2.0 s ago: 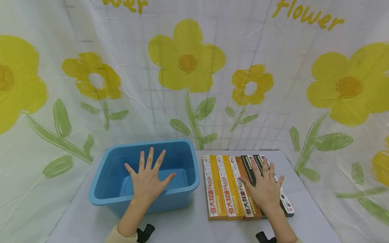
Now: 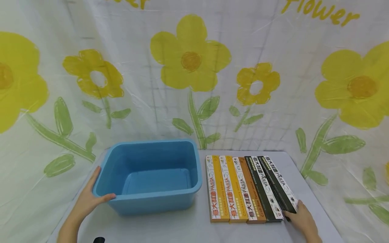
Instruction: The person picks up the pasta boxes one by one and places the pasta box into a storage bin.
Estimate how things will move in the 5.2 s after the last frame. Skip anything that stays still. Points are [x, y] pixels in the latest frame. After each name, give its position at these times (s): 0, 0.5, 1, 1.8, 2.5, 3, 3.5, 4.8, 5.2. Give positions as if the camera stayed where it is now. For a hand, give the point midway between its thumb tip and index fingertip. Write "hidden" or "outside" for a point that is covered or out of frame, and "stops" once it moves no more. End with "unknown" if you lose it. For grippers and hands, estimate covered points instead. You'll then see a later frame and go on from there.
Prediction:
black and white pasta box: [278, 183] [278, 183] [279, 182] [279, 177] [268, 169] [256, 162] [246, 160] [221, 165] [216, 166]
right hand: [290, 208] [289, 206] [291, 204] [294, 196] [285, 188] [275, 182] [267, 178] [245, 177] [241, 177]

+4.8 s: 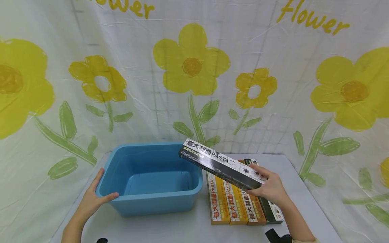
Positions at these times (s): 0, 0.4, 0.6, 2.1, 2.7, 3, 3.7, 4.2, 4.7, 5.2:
black and white pasta box: [221, 165] [216, 167] [213, 167] [168, 168] [158, 175] [157, 182] [152, 183] stops
right hand: [244, 178] [241, 178] [238, 178] [196, 172] [181, 174] [176, 177] [168, 178] [165, 179] [161, 179] [159, 180]

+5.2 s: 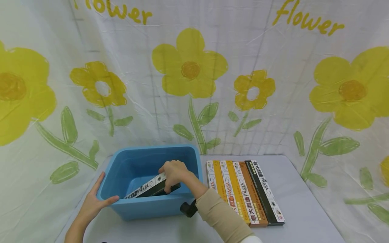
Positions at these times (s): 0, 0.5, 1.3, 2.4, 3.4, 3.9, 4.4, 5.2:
black and white pasta box: [151, 187] [152, 188] [158, 194] stops
right hand: [159, 182] [161, 184] [165, 177] [247, 176] [272, 211] [273, 215] [274, 213] [278, 211]

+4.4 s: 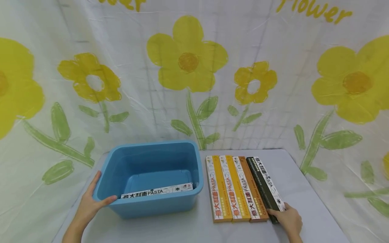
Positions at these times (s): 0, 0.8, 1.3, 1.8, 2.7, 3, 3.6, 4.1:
black and white pasta box: [265, 186] [270, 184] [271, 179] [271, 174] [244, 169] [234, 168] [215, 166] hidden
right hand: [274, 208] [278, 206] [281, 200] [281, 195] [257, 188] [249, 185] [234, 180] unknown

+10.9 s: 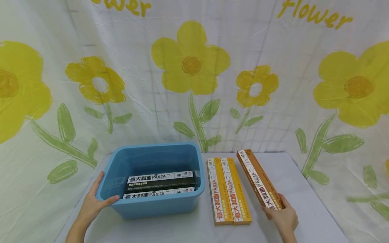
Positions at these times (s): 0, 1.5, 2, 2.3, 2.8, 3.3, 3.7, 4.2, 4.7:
brown and white pasta box: [260, 181] [203, 169] [187, 166] [174, 174] [155, 184] [154, 187] [154, 186] [158, 191] [158, 191]
right hand: [270, 202] [223, 183] [211, 173] [199, 173] [174, 177] [166, 181] [164, 180] [168, 180] [204, 162]

